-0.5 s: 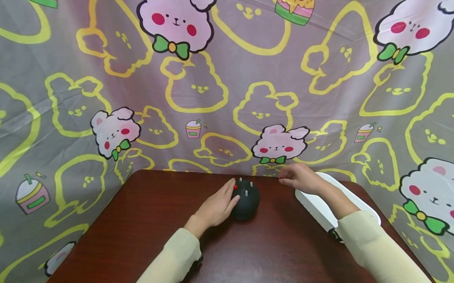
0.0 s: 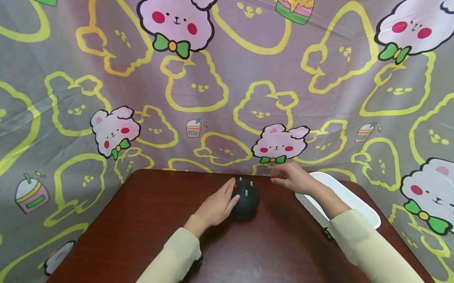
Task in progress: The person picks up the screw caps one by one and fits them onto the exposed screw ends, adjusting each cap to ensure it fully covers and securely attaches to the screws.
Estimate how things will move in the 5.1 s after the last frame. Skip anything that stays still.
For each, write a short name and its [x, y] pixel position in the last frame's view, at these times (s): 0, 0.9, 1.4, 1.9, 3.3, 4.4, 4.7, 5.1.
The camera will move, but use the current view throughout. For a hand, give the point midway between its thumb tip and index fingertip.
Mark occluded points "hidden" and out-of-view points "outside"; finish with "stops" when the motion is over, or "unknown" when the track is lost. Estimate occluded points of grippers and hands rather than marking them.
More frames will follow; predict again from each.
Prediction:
small red screw cap: [272, 178] [259, 179] [254, 179] [248, 179] [240, 175] stops
right hand: [271, 181] [257, 182] [253, 183] [247, 181] [239, 177] stops

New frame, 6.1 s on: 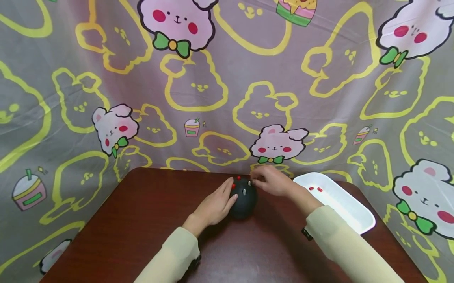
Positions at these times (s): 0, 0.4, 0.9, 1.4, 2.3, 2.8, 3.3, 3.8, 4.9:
right hand: [251, 183] [262, 183] [274, 182] [285, 181] [301, 180] [308, 180] [310, 182] [311, 186] [314, 191]

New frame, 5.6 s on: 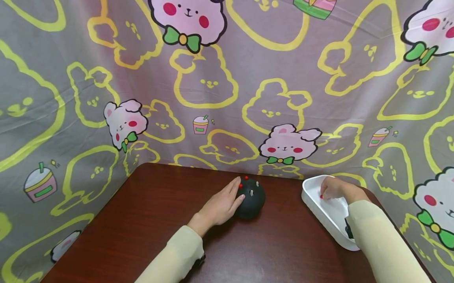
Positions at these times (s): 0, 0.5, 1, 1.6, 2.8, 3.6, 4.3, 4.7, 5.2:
small red screw cap: [321, 196] [321, 196] [323, 195] [323, 190] [321, 187] [314, 185] [305, 182] [301, 181] [294, 180]
right hand: [326, 198] [327, 199] [327, 197] [325, 194] [321, 190] [314, 186] [304, 183] [300, 185] [292, 184]

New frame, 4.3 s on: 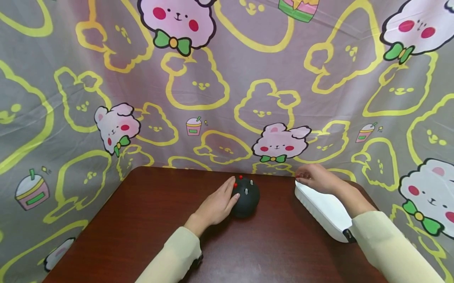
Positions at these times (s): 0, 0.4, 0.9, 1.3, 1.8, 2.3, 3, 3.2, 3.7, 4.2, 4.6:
small red screw cap: [297, 178] [293, 178] [287, 178] [279, 178] [271, 178] [264, 178] [256, 178] [255, 179] [252, 179] stops
right hand: [296, 180] [292, 182] [285, 181] [278, 182] [270, 182] [261, 181] [254, 182] [253, 181] stops

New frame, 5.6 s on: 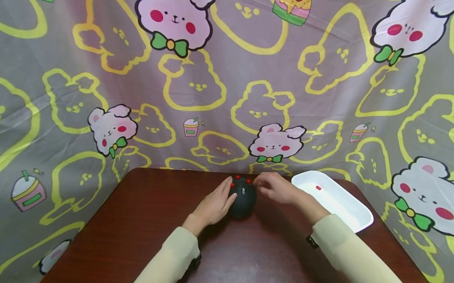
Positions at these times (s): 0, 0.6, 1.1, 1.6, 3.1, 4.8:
right hand: [255, 188] [265, 183] [276, 177] [284, 173] [311, 177] [319, 190]

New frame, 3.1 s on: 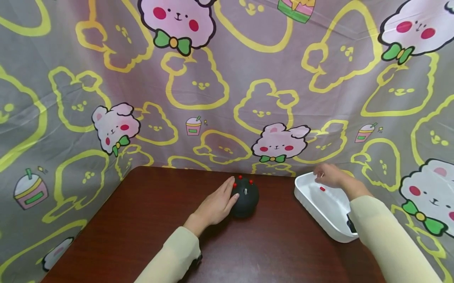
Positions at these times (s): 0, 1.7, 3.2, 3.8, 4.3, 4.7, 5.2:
small red screw cap: [322, 189] hidden [315, 185] [311, 177] [304, 170] [298, 169] [291, 168]
right hand: [315, 178] [323, 192] [316, 189] [310, 180] [303, 174] [297, 172] [290, 172]

